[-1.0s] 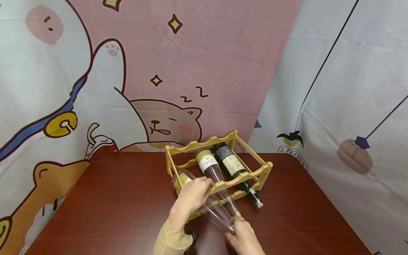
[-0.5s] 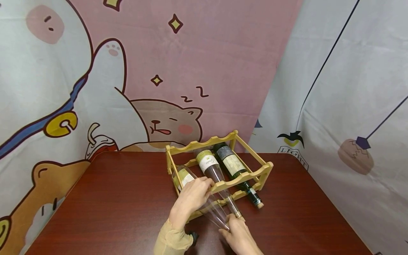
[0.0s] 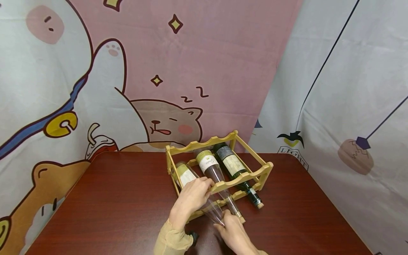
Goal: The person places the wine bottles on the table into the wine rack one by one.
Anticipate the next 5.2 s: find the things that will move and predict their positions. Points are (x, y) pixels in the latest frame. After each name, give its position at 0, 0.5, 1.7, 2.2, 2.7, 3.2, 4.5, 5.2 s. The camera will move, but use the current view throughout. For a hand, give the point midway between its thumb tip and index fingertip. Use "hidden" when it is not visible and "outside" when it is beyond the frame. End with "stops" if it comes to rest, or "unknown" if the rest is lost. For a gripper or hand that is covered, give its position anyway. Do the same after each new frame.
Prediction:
clear wine bottle with white and yellow label: (200, 194) (198, 191) (195, 185) stops
right hand: (220, 223) (217, 219) (212, 211) (211, 209) (207, 210) (206, 214) (209, 219) (209, 219)

